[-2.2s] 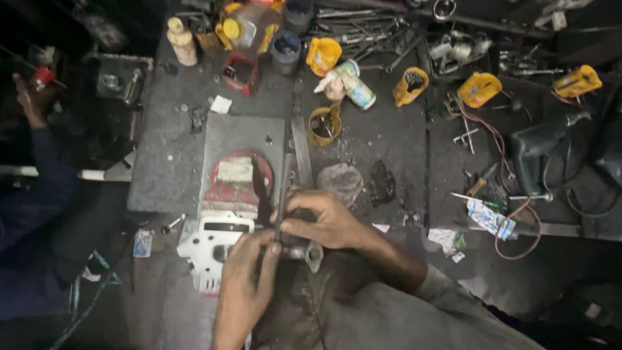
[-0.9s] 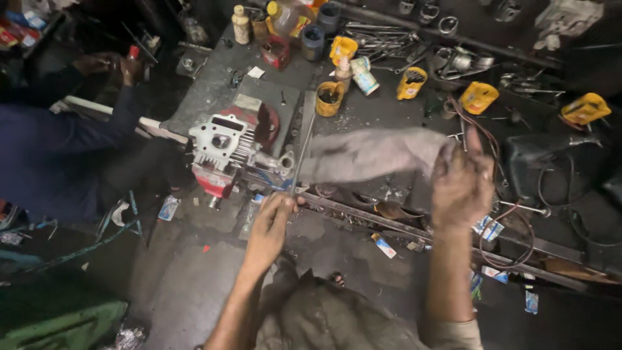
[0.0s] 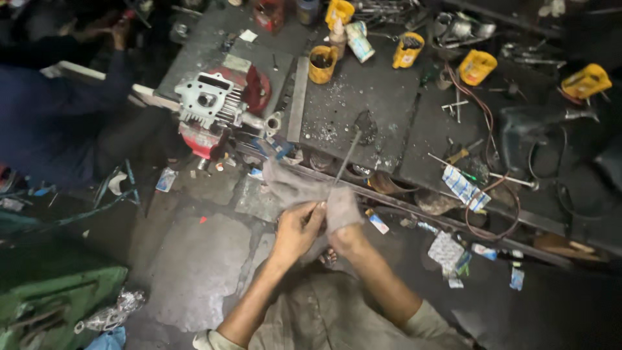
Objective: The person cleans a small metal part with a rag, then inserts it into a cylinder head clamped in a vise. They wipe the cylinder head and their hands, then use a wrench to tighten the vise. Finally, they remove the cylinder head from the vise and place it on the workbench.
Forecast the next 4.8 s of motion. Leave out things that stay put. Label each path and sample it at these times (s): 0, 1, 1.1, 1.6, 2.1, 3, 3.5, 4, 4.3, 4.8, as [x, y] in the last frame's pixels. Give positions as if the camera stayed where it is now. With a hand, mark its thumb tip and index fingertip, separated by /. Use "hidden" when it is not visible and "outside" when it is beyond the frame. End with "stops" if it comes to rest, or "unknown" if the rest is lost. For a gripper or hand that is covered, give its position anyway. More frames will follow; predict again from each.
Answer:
thin metal rod: [343, 167] [332, 178] [334, 176] [315, 175] [322, 199] [319, 175] [347, 175] [328, 173] [328, 172] [330, 194]
grey cloth rag: [316, 196] [307, 206] [306, 197] [358, 178] [388, 155] [348, 181] [343, 191] [338, 195] [321, 189] [335, 193]
left hand: [321, 207]/[319, 219] [302, 217]/[302, 204] [304, 217]/[303, 210] [294, 218]/[300, 227] [300, 230]/[308, 244] [299, 216]/[307, 227] [318, 212]/[322, 222] [307, 210]/[302, 210] [307, 209]/[305, 205] [283, 225]/[291, 234]
right hand: [335, 195]/[330, 195] [323, 222]/[315, 210] [315, 230]/[313, 204] [366, 165]/[352, 163] [437, 133]/[402, 132] [358, 172]/[345, 162] [343, 212]/[332, 180] [338, 171]/[327, 167] [314, 179]/[308, 169] [345, 179]/[333, 177]

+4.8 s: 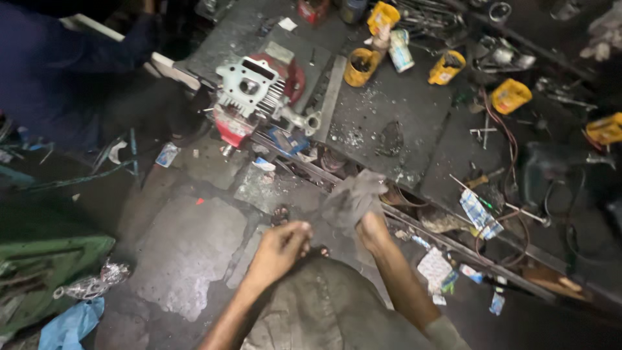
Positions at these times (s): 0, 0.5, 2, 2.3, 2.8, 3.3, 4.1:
thin metal rod: [356, 202] [354, 224] hidden hidden hidden hidden hidden
grey cloth rag: [354, 199] [385, 184] [317, 237] [408, 143] [408, 107] stops
left hand: [305, 226]/[310, 236] [329, 245]/[330, 261] [281, 239]/[280, 225] [230, 207]/[228, 200] [277, 185]/[279, 177] [256, 132]/[257, 98] [258, 139]/[257, 111]
right hand: [367, 187]/[354, 184] [396, 169]/[386, 168] [323, 221]/[309, 224] [461, 138]/[453, 126] [293, 195]/[289, 178] [301, 151]/[298, 153] [294, 156]/[287, 154]

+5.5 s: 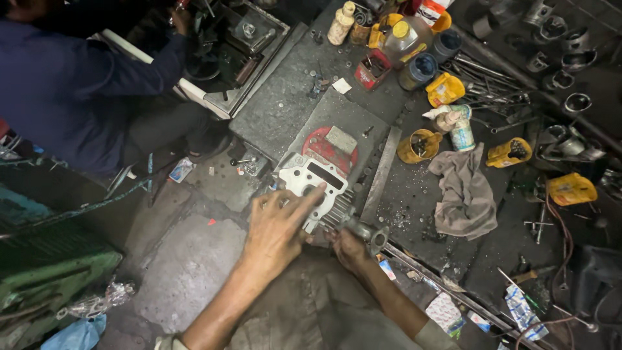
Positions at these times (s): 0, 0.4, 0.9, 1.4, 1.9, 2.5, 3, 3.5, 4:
left hand: [307, 237]/[322, 184] [308, 240]/[318, 173] [305, 240]/[320, 171] [310, 239]/[294, 195] [291, 214]/[281, 195] [283, 191]/[266, 174] [236, 158]/[232, 147] [232, 129]/[245, 134] [231, 119]/[255, 130]
right hand: [334, 219]/[329, 214] [337, 228]/[335, 235] [341, 227]/[338, 230] [345, 231]/[341, 225] [341, 220]/[337, 216] [333, 217]/[327, 212] [384, 158]/[384, 164] [390, 182]/[400, 179] [402, 188]/[411, 189]

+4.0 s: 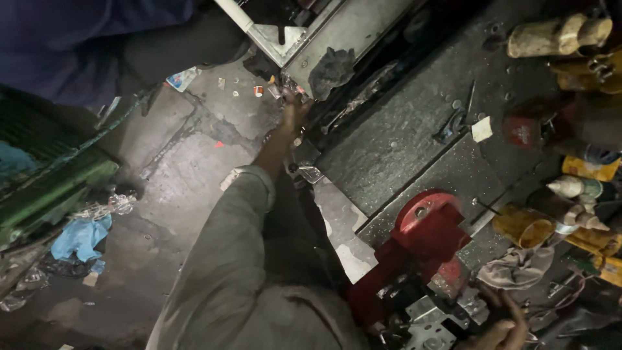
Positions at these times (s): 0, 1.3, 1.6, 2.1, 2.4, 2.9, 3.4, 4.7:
left hand: [285, 75]/[307, 82] outside/[439, 343] [450, 342]/[438, 333] outside [400, 336]/[393, 309] [385, 245]/[395, 232] [391, 267]/[394, 249] [399, 241]/[402, 237]
right hand: [507, 319]/[505, 298] [410, 270]/[404, 254] [391, 265]/[382, 246] [380, 278]/[385, 245] [409, 268]/[421, 259] [429, 327]/[421, 324] [428, 320]/[431, 313] [446, 247]/[461, 235]

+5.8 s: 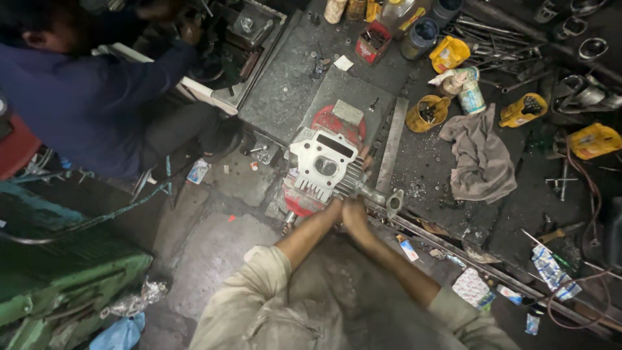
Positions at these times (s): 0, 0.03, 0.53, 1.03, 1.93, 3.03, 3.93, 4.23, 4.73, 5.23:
left hand: [349, 187]/[360, 194] [349, 188]/[361, 194] [351, 189]/[362, 191] [351, 191]/[362, 194] [349, 191]/[364, 191] [355, 174]/[367, 160] [349, 168]/[368, 161] [333, 189]/[350, 185] [326, 177]/[349, 166] [336, 167]/[351, 162]
right hand: [343, 190]/[345, 185] [346, 187]/[349, 182] [347, 179]/[359, 161] [365, 170]/[376, 151] [357, 161]/[373, 144] [347, 194]/[356, 181] [326, 207]/[329, 200] [345, 171]/[357, 155] [339, 169]/[360, 153] [341, 161]/[359, 147]

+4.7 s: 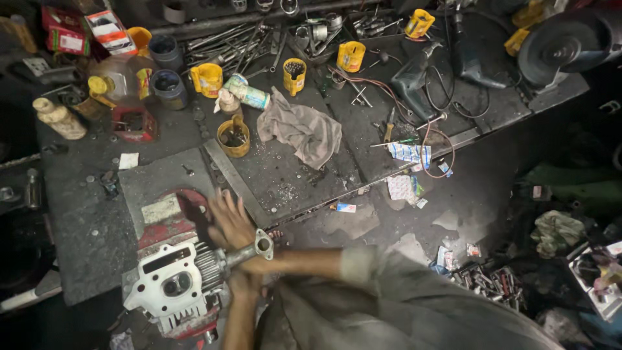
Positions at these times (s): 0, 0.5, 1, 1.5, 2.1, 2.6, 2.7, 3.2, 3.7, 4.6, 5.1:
left hand: [216, 255]/[226, 225] [218, 236]/[227, 217] [210, 233]/[220, 210] [208, 234]/[218, 209] [222, 255]/[230, 231] [245, 250]/[257, 234] [243, 242]/[255, 228] [226, 226]/[232, 207] [231, 226]/[233, 207] [242, 235]/[245, 219] [237, 230]/[240, 215]
right hand: [217, 241]/[221, 210] [210, 235]/[214, 208] [218, 260]/[216, 226] [215, 257]/[212, 228] [207, 227]/[214, 199] [225, 225]/[223, 200] [232, 240]/[229, 216] [244, 251]/[237, 225] [252, 256]/[246, 243] [247, 258]/[240, 235] [248, 268]/[238, 238]

